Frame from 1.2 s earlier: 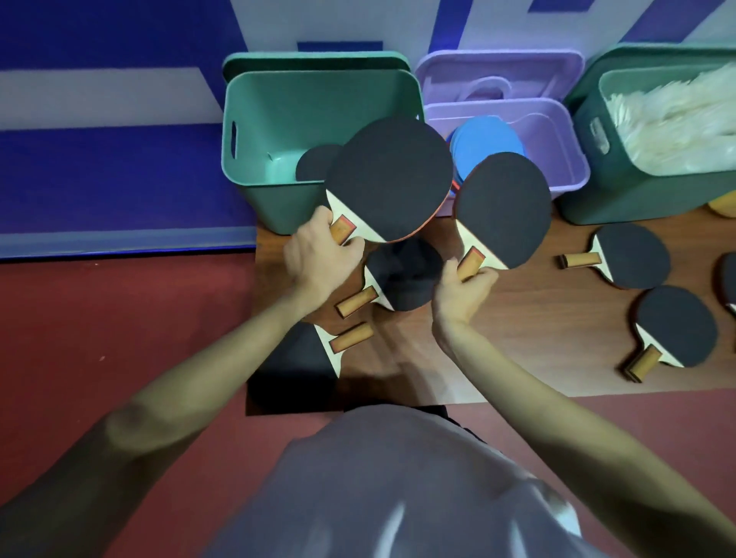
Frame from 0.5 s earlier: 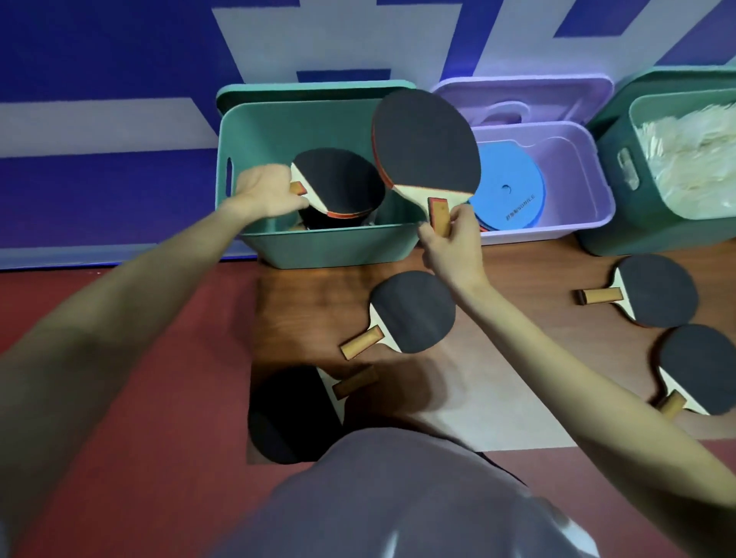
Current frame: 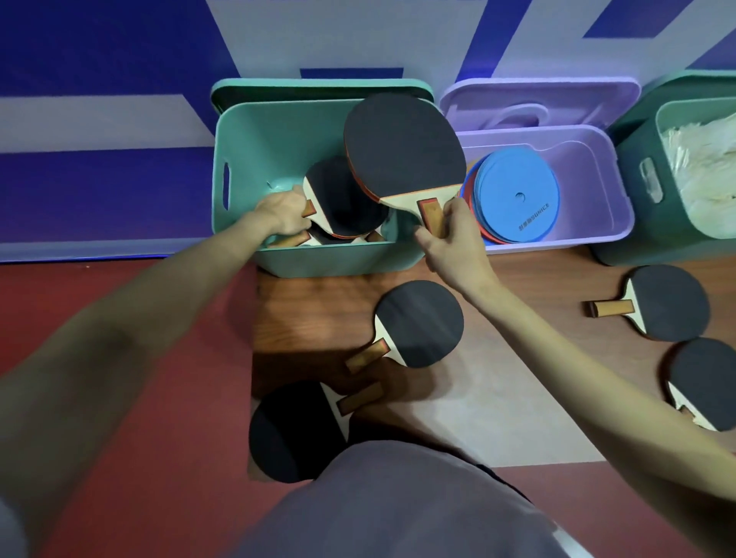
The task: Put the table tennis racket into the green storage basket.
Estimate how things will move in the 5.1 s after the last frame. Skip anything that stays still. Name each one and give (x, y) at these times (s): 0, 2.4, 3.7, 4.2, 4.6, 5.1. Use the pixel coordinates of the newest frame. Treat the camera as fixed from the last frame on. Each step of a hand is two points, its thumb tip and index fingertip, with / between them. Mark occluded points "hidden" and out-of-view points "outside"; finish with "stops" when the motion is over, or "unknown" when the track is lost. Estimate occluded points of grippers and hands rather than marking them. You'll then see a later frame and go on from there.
black table tennis racket: (406, 155) (351, 222) stops
black table tennis racket: (305, 428) hidden hidden hidden hidden (270, 218)
black table tennis racket: (414, 327) (447, 335) (472, 339) (448, 329) (460, 294) (475, 177)
right hand: (416, 228)/(435, 226) (433, 382)/(419, 363) (472, 390)/(478, 389) (468, 397)/(470, 391) (483, 375)/(493, 374) (470, 271)/(493, 290)

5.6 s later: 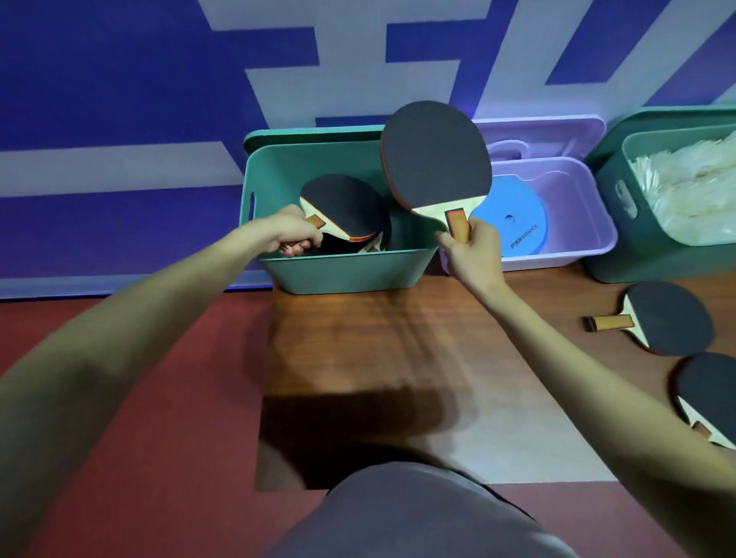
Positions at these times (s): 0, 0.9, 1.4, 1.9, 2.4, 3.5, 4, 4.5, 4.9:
black table tennis racket: (342, 209) (336, 235) (338, 247) hidden hidden hidden hidden hidden hidden
black table tennis racket: (437, 163) (356, 198) (338, 212) (347, 221) stops
black table tennis racket: (664, 319) (664, 319) (664, 319) (664, 319) (664, 319) (669, 324) (656, 329) (639, 336) (507, 228)
black table tennis racket: (708, 400) (708, 400) (708, 400) (708, 400) (708, 400) (720, 401) outside outside (585, 174)
left hand: (313, 248)/(308, 239) (307, 240)/(298, 238) (304, 236)/(300, 234) (323, 227)/(325, 224) (475, 283)/(482, 273) (607, 336)/(605, 315) unknown
right hand: (441, 235)/(461, 244) (387, 234)/(394, 233) (363, 241)/(367, 241) (394, 221)/(400, 208) (569, 343)/(577, 323) (688, 436)/(699, 452) outside (718, 384)/(735, 421) (571, 267)/(600, 302)

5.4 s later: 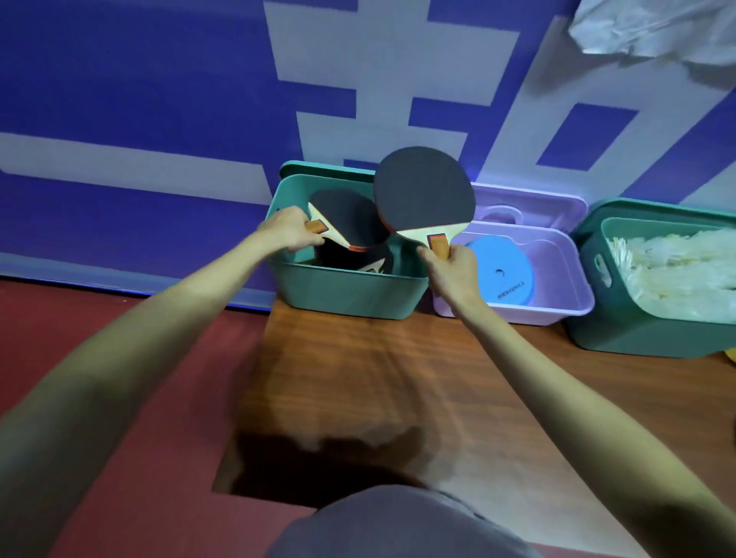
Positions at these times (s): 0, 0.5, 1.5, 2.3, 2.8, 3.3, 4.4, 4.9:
black table tennis racket: (347, 220) (346, 236) (323, 258) hidden hidden hidden hidden hidden
black table tennis racket: (424, 197) (404, 210) (353, 238) (355, 246) stops
black table tennis racket: outside outside outside outside outside outside (434, 282) (378, 200)
left hand: (324, 240)/(304, 242) (326, 261)/(308, 259) (293, 243)/(297, 244) (509, 334)/(514, 324) (717, 441)/(721, 431) (695, 435)/(689, 420) (420, 286)/(421, 274) (351, 172)/(361, 162)
right hand: (420, 247)/(437, 268) (407, 247)/(418, 264) (363, 262)/(371, 258) (588, 401)/(594, 385) outside outside (482, 323)/(491, 320) (408, 215)/(416, 216)

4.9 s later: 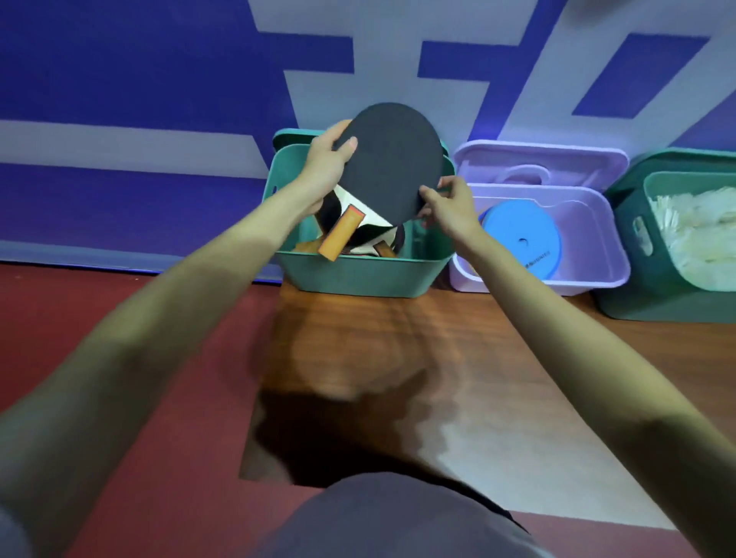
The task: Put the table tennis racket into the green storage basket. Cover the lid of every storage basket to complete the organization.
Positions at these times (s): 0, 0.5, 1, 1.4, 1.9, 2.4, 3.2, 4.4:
black table tennis racket: (385, 168) (370, 212) (357, 229) (357, 229) (357, 229) (357, 229) (357, 229) hidden
green basket lid: (308, 137) (308, 137) (308, 137) (340, 78) (349, 83) (337, 38) (347, 192) (348, 211)
left hand: (353, 144)/(364, 130) (345, 192)/(340, 171) (328, 178)/(329, 154) (324, 134)/(322, 120) (312, 133)/(315, 133) (294, 69)/(295, 60) (305, 242)/(311, 222) (306, 254)/(307, 247)
right hand: (422, 190)/(431, 191) (395, 219)/(401, 240) (396, 208)/(403, 211) (406, 144)/(407, 132) (422, 132)/(419, 132) (439, 84)/(442, 79) (419, 237)/(419, 224) (416, 266)/(413, 251)

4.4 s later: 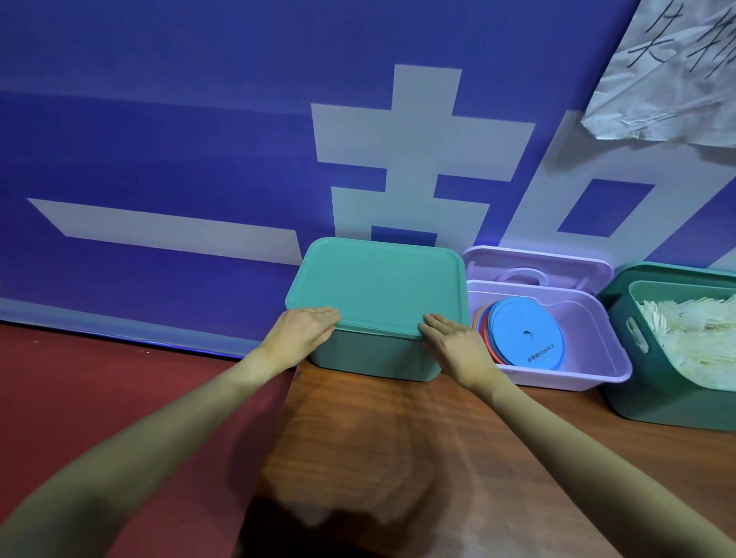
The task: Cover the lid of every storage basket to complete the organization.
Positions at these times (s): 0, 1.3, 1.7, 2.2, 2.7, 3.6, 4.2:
left hand: (332, 325)/(333, 320) (291, 297)/(289, 288) (289, 297)/(295, 291) (295, 298)/(294, 293) (288, 302)/(294, 293) (389, 263)/(389, 236) (484, 243)/(486, 231)
right hand: (428, 345)/(426, 331) (458, 319)/(462, 308) (466, 324)/(466, 324) (457, 328)/(457, 305) (438, 285)/(452, 263) (488, 285)/(502, 264) (592, 272)/(581, 248)

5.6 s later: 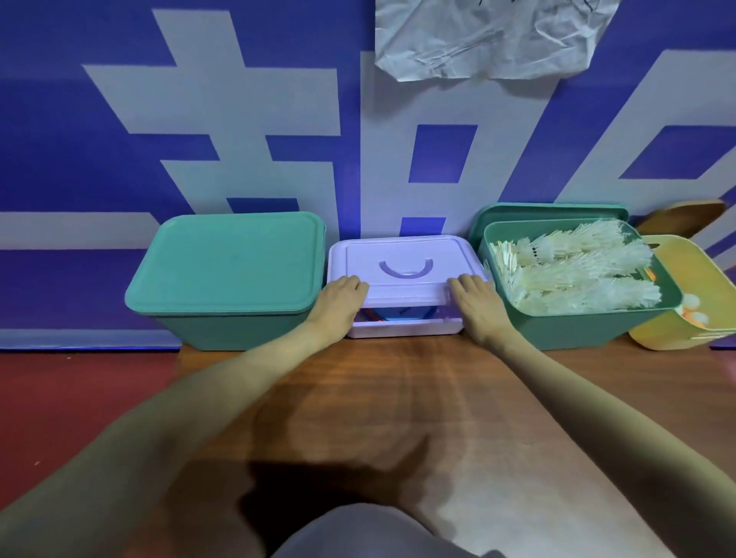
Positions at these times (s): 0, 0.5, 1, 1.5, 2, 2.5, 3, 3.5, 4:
left hand: (341, 308)/(354, 298) (350, 315)/(359, 301) (347, 321)/(359, 310) (340, 316)/(356, 309) (264, 234)/(262, 222) (279, 217)/(280, 214) (284, 213)/(287, 216) (284, 217)/(287, 220) (323, 231)/(324, 215)
right hand: (475, 317)/(461, 296) (472, 322)/(462, 310) (456, 324)/(452, 304) (458, 326)/(452, 312) (341, 271)/(349, 264) (312, 228)/(325, 239) (328, 233)/(328, 236) (319, 231)/(325, 243) (368, 252)/(378, 233)

